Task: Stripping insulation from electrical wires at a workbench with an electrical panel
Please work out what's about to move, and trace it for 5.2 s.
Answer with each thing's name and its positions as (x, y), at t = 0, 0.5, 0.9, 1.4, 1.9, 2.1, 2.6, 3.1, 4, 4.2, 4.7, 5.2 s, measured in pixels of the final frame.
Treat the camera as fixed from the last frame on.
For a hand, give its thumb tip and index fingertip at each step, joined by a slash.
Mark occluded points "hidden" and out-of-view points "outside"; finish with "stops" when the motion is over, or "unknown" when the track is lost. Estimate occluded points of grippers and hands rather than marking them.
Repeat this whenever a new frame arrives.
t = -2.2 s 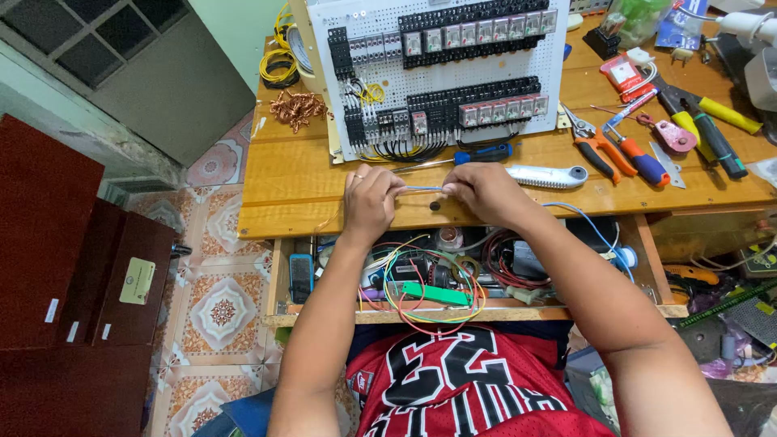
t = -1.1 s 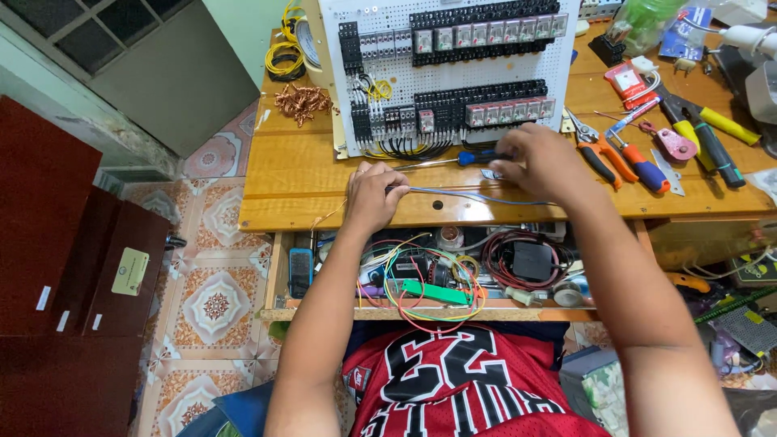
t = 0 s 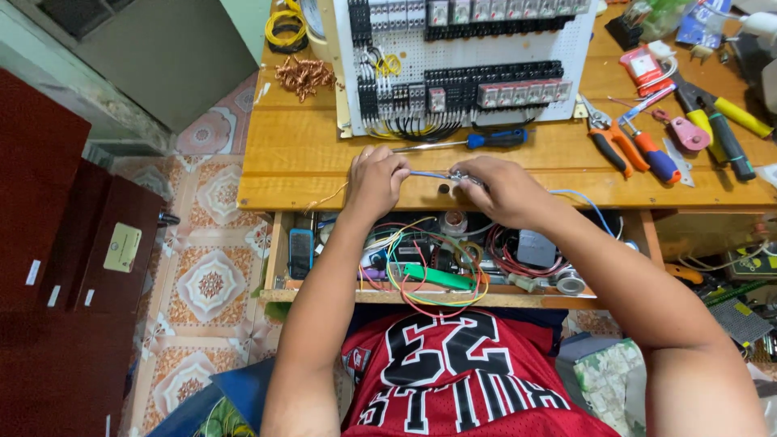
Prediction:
blue insulated wire: (442, 176) (420, 174) (409, 175) (410, 174) (412, 173) (411, 174) (410, 174) (414, 174) stops
white utility knife: (471, 181) (446, 174) (429, 173) (426, 173) (465, 183) (464, 184) (462, 184) (465, 185) hidden hidden hidden hidden
left hand: (408, 172)/(406, 171) (399, 174)/(402, 177) stops
right hand: (461, 184)/(452, 171) (440, 179)/(433, 170) (431, 174)/(421, 172) (427, 172)/(415, 173) (427, 173)/(417, 172) (425, 173)/(414, 171) (426, 173)/(415, 174) (431, 172)/(421, 174) (435, 174)/(425, 173) (435, 174)/(424, 172) (441, 175)/(432, 174) (446, 175)/(435, 173)

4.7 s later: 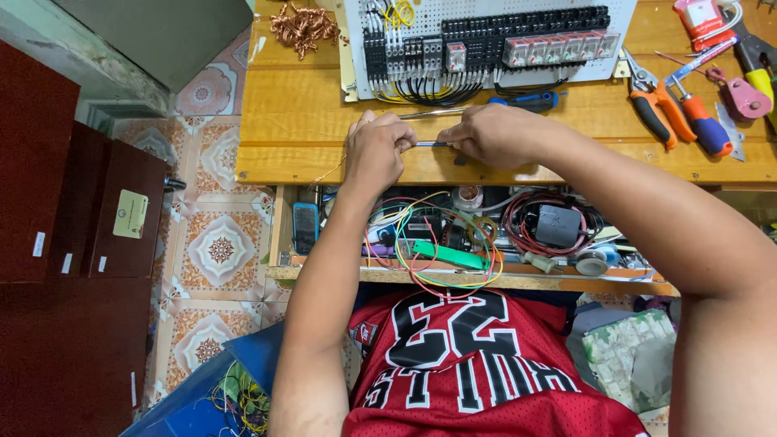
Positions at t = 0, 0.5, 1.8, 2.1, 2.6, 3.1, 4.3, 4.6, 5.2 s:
blue insulated wire: (431, 144) (430, 144) (445, 142) (446, 142) (448, 142) (453, 143) (454, 142) (454, 141) (460, 142)
right hand: (457, 146)/(447, 144) (463, 146)/(450, 143) (482, 142)/(467, 140) (483, 142)/(475, 141) (489, 141)/(479, 140) (490, 143)/(480, 141) (492, 143)/(480, 142) (495, 141)/(480, 139) (504, 144)/(487, 139)

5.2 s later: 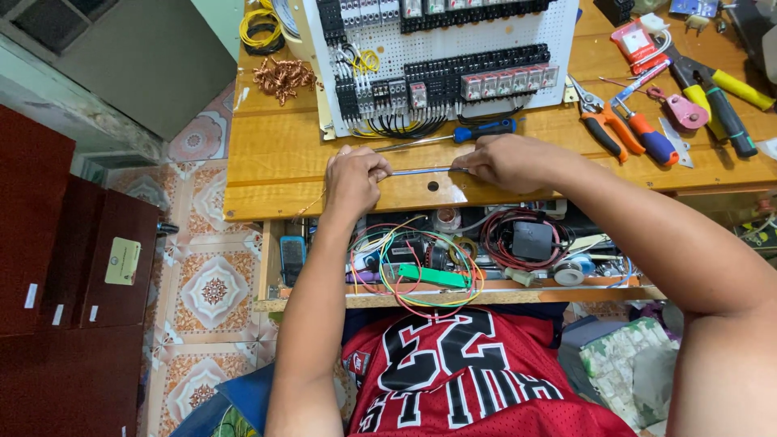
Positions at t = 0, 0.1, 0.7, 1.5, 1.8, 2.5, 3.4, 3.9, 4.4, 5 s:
blue insulated wire: (433, 170) (434, 170) (466, 169) (530, 188) (524, 194) (505, 167) (406, 141) (391, 172) (412, 156) (390, 164)
white utility knife: hidden hidden (495, 149) (520, 156) stops
left hand: (383, 173)/(388, 178) (384, 173)/(388, 178) (392, 161)/(385, 160) (404, 164)/(401, 170) (410, 170)/(402, 186) (474, 213)/(448, 245) (369, 197)/(362, 230) (369, 223)/(356, 255) (304, 214)/(288, 246) (370, 171)/(370, 153)
right hand: (473, 169)/(457, 165) (472, 169)/(455, 166) (483, 156)/(474, 141) (397, 148)/(386, 152) (403, 140)/(406, 149) (563, 4)/(554, 37) (408, 237)/(390, 179) (387, 185)/(404, 164) (427, 154)/(417, 166) (406, 164)/(399, 169)

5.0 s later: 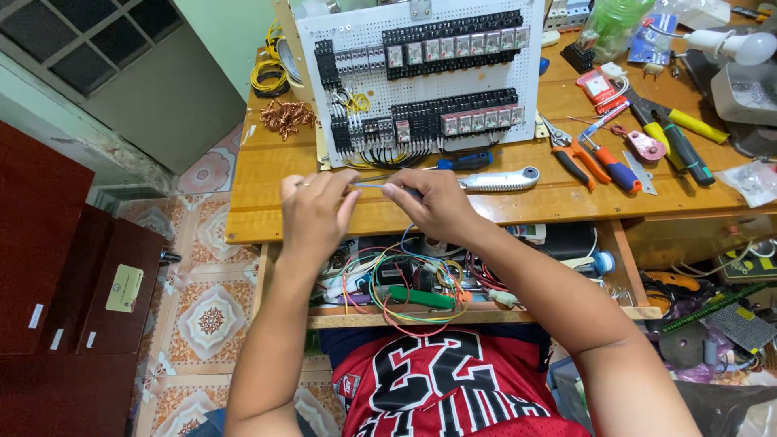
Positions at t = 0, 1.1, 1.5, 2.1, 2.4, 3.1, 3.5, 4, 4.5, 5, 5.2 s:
blue insulated wire: (374, 186) (362, 196) (427, 206) (479, 195) (466, 195) (456, 209) (519, 210) (506, 195) (504, 196) (528, 204) (524, 204)
white utility knife: (495, 181) (495, 181) (495, 181) (495, 181) (495, 181) (471, 179) (422, 193) (410, 196) (404, 197) (401, 195) (397, 194)
left hand: (356, 193)/(357, 177) (247, 194)/(254, 201) (323, 200)/(321, 196) (390, 195)/(390, 192) (381, 193)/(384, 193) (373, 199)/(376, 195) (374, 198)/(374, 197) (371, 199)/(373, 199) stops
right hand: (386, 186)/(381, 190) (476, 182)/(469, 180) (535, 215)/(530, 212) (572, 191)/(593, 204) (549, 188)/(570, 192) (482, 192)/(482, 169) (423, 195)/(417, 186) (402, 206)/(393, 192) (400, 209)/(398, 198) (399, 207)/(389, 195) (395, 206)/(388, 194)

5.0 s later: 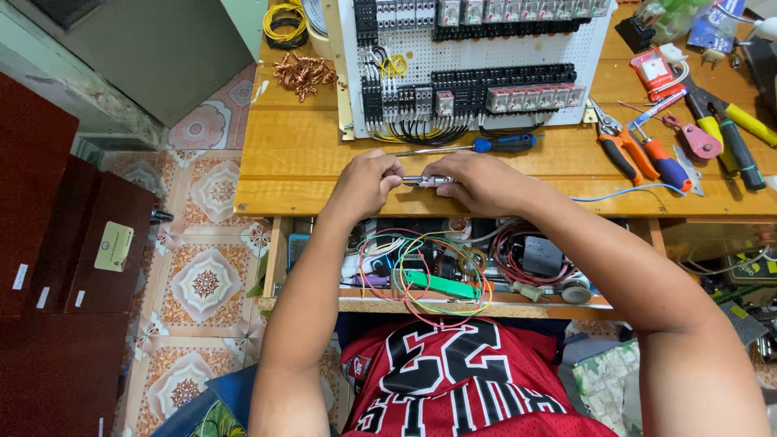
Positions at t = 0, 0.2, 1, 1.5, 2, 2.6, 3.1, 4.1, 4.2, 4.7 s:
blue insulated wire: (577, 199) (573, 199) (586, 201) (597, 198) (598, 197) (603, 197) (599, 195) (547, 186) stops
white utility knife: (446, 181) (441, 179) (424, 178) (423, 176) (420, 178) (421, 179) (419, 178) (473, 175) stops
right hand: (436, 192)/(425, 178) (432, 191)/(423, 176) (425, 183)/(404, 166) (427, 177)/(413, 175) (431, 183)/(414, 178) (428, 181)/(410, 175) (429, 179)/(411, 177) (429, 185)/(419, 184) stops

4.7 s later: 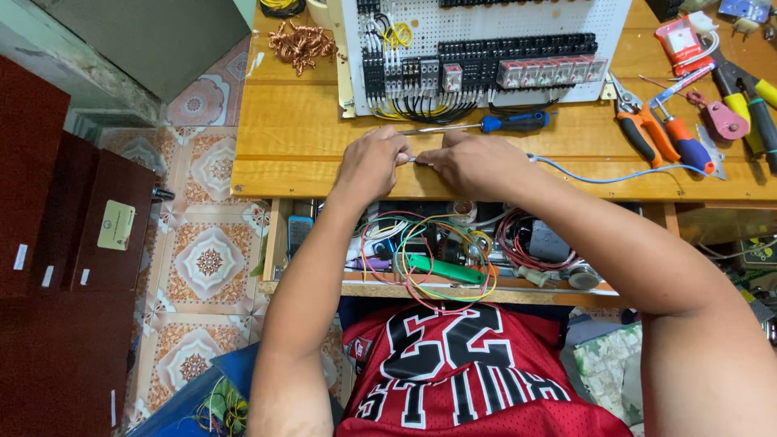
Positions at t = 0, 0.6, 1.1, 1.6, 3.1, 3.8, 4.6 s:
blue insulated wire: (559, 169) (615, 180) (601, 181) (570, 172) (487, 168) (501, 227) (483, 210)
white utility knife: (483, 159) hidden hidden (496, 161) (530, 138) (552, 157) (552, 157)
left hand: (406, 156)/(398, 161) (407, 157)/(400, 162) (408, 156)/(401, 160) (419, 155)/(415, 157) (410, 159)/(401, 154) (466, 196)/(449, 192) (467, 218)/(465, 230)
right hand: (439, 168)/(426, 165) (439, 162)/(425, 162) (446, 166)/(435, 162) (449, 168)/(438, 163) (490, 148)/(495, 133) (471, 183)/(446, 155) (501, 157)/(507, 155)

